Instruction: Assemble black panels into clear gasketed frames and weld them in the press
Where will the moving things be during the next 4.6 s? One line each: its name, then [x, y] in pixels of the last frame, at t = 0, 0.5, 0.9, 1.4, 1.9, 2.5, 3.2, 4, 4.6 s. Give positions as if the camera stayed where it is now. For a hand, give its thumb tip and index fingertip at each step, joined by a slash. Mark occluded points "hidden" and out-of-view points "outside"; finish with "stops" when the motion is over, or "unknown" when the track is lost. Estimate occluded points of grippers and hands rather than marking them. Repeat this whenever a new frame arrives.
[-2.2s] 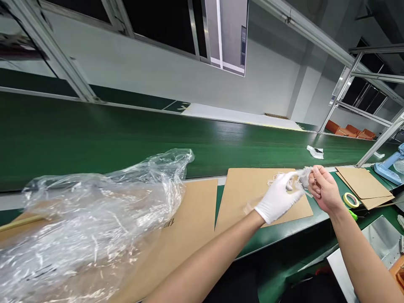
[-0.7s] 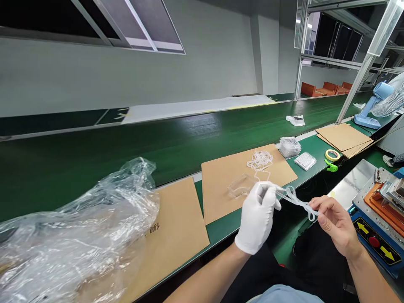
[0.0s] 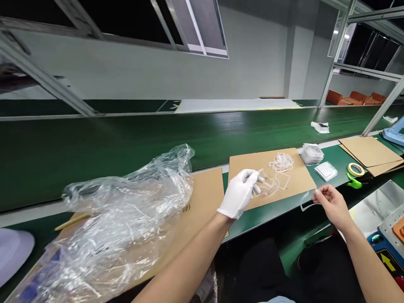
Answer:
white rubber gasket: [268, 184] [250, 185] [236, 189] [243, 209] [259, 211] [265, 231] [276, 215] [263, 233] [256, 224]
white rubber gasket: [309, 200] [276, 167] hidden hidden hidden hidden hidden hidden hidden
clear plastic frame: [263, 183] [263, 183] [255, 186] stops
left hand: [259, 172]/[259, 178] [236, 178]/[237, 188] [230, 181]/[232, 189] [233, 193]/[235, 204] [243, 207]/[245, 216] [251, 214]/[261, 209] [263, 211]/[268, 216] [264, 219]/[265, 224] [247, 233]/[252, 231]
right hand: [315, 191]/[317, 194] [275, 179]/[282, 171] [256, 193]/[265, 178] [252, 197]/[253, 202] [273, 200]/[271, 198] [266, 221]/[259, 216] [292, 215]/[293, 204] [275, 232]/[276, 232] [270, 213]/[267, 214]

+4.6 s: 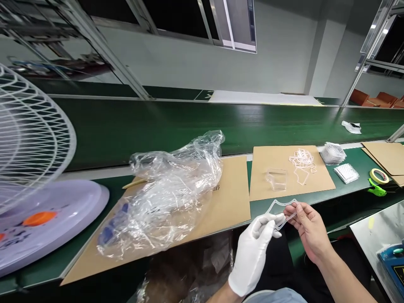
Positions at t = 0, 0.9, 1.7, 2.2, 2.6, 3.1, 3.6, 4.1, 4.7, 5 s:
white rubber gasket: [282, 213] [292, 231] [275, 176] stops
left hand: [275, 219]/[276, 218] [290, 226]/[296, 231] [268, 175]/[271, 177] [266, 170]/[269, 172] [266, 171]/[268, 172] [266, 174]/[268, 173] [266, 175]/[269, 173] [268, 171]/[269, 172] [269, 168]/[270, 172] [269, 167]/[268, 172]
right hand: [297, 205]/[292, 205] [296, 228]/[290, 213] [283, 172]/[284, 171] [281, 168]/[284, 167] [281, 169]/[283, 168] [281, 171]/[283, 169] [281, 178]/[286, 171] [282, 178]/[286, 174] [283, 172]/[285, 169] [282, 169]/[282, 169]

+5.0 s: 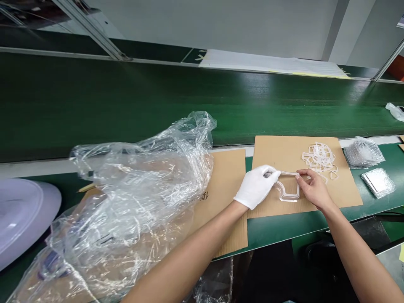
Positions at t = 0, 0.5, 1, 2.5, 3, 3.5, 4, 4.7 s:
left hand: [279, 172]/[277, 178] [277, 171]/[274, 178] [278, 171]/[274, 170] [283, 180]/[279, 171] [288, 191]/[281, 168] [289, 188]/[282, 167] [288, 187]/[283, 167] [282, 176]/[283, 171]

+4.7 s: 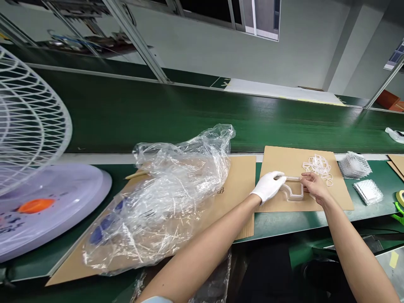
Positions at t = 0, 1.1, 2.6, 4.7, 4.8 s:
black panel with silver border: hidden hidden [378, 187] [311, 301] outside
bubble wrap pouch: hidden hidden [378, 187] outside outside
left hand: [284, 179]/[285, 177] [238, 284]/[240, 291] [376, 190]/[369, 189] outside outside
right hand: [298, 180]/[301, 177] [318, 264]/[316, 267] outside outside/[368, 292] outside/[335, 269]

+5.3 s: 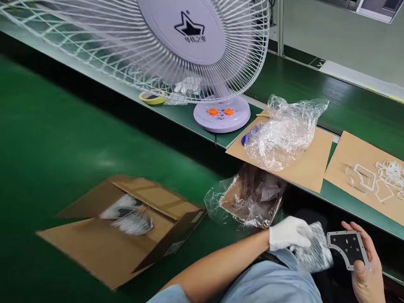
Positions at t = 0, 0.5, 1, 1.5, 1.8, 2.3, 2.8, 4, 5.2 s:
white rubber gasket: [365, 176] [365, 176] [365, 176] [365, 176] [365, 176] [365, 176] [365, 176] [364, 186] [361, 200]
clear plastic frame: [362, 180] [362, 180] [362, 180] [362, 180] [362, 180] [362, 180] [362, 180] [361, 188] [360, 202]
black panel with silver border: [349, 248] [359, 260] [348, 238] [372, 231] [370, 198] [385, 224] [368, 190] [361, 182] [359, 195]
left hand: [312, 243]/[309, 238] [278, 192]/[273, 193] [329, 245]/[338, 225] [363, 227]/[369, 217] [363, 201]/[365, 190] [378, 232]/[377, 209] [363, 192]/[366, 188] [356, 179]/[358, 179] [354, 193]/[351, 190]
right hand: [358, 265]/[352, 226] [379, 290]/[363, 234] [363, 265]/[352, 218] [389, 267]/[388, 226] [379, 233]/[393, 211] [384, 234]/[394, 220] [365, 209]/[383, 194] [354, 192]/[369, 178] [352, 208]/[364, 188]

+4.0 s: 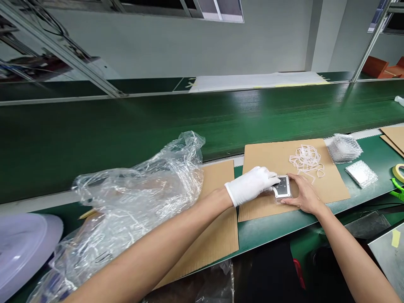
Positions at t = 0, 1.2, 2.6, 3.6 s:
white rubber gasket: [283, 190] [286, 210] [282, 212] [282, 214]
clear plastic frame: [283, 194] [287, 213] [283, 215] [282, 217]
black panel with silver border: [282, 186] [283, 204] stops
left hand: [274, 188]/[277, 186] [277, 208]/[274, 204] [269, 205]/[271, 195] [273, 198]/[274, 198]
right hand: [281, 202]/[286, 175] [286, 222]/[286, 190] [287, 222]/[286, 195] [292, 223]/[282, 213]

